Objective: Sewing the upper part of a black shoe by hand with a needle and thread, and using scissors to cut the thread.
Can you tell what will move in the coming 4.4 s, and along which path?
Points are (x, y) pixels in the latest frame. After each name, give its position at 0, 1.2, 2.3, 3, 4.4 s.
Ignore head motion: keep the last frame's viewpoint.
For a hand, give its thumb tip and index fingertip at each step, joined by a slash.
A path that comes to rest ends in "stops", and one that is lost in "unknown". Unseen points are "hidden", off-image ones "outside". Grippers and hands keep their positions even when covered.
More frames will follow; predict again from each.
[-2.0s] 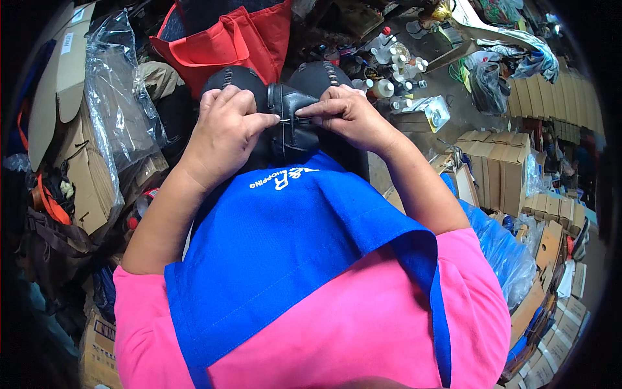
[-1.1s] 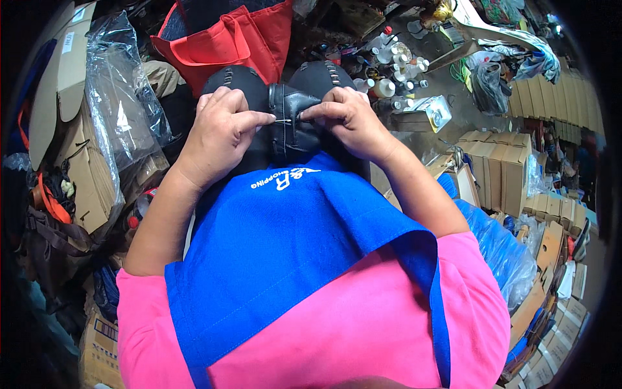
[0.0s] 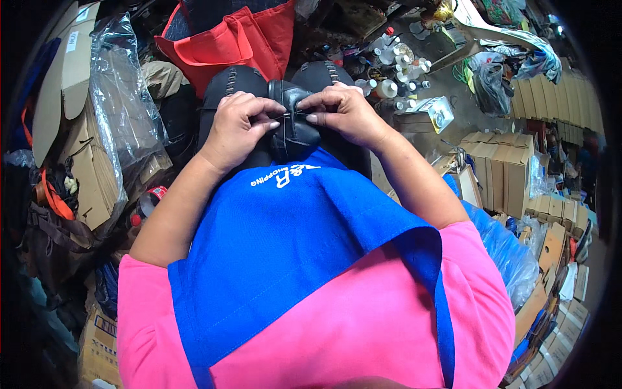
metal sewing needle: (300, 113) (372, 75) (309, 107) (307, 104) (300, 109)
black sewing thread: (292, 115) (276, 114) (295, 112) stops
left hand: (272, 126)/(278, 111) (164, 120)/(166, 119) (284, 106)/(292, 77) (286, 104)/(292, 80) (258, 114)/(269, 106)
right hand: (311, 119)/(303, 106) (387, 71)/(381, 74) (326, 114)/(321, 107) (319, 105)/(312, 98) (319, 112)/(303, 109)

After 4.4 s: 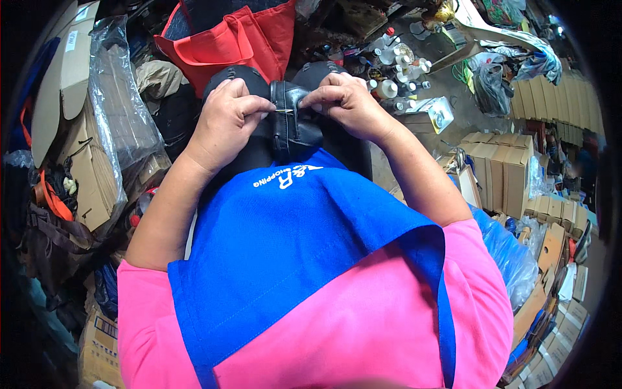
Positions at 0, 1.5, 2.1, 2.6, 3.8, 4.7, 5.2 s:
metal sewing needle: (300, 109) (280, 109) (205, 82) hidden hidden (280, 105) (289, 108)
metal sewing needle: (282, 111) (300, 106) (372, 56) (375, 76) (311, 106) (302, 105) (302, 105)
black sewing thread: (294, 114) (291, 110) (276, 110) (282, 108) (298, 110) stops
left hand: (259, 114)/(270, 106) (271, 111)/(269, 107) (198, 64)/(205, 65) (210, 75)/(211, 66) (286, 103)/(289, 80) (260, 110)/(268, 103) (266, 113)/(280, 106)
right hand: (320, 112)/(304, 109) (314, 107)/(309, 105) (385, 42)/(375, 44) (383, 82)/(378, 78) (319, 107)/(316, 100) (320, 112)/(306, 107) (316, 110)/(305, 106)

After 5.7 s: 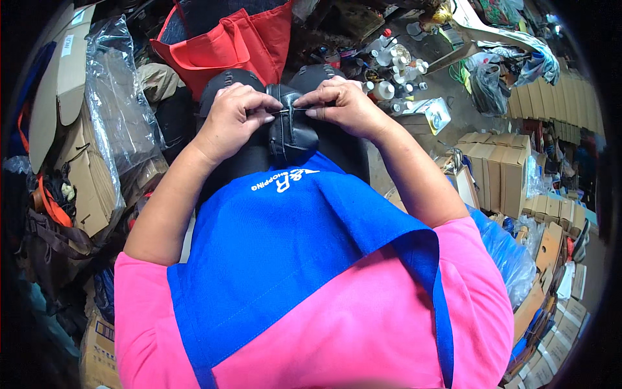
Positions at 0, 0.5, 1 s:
right hand: (312, 115)/(299, 104) (307, 102)/(316, 96) (311, 103)/(308, 96)

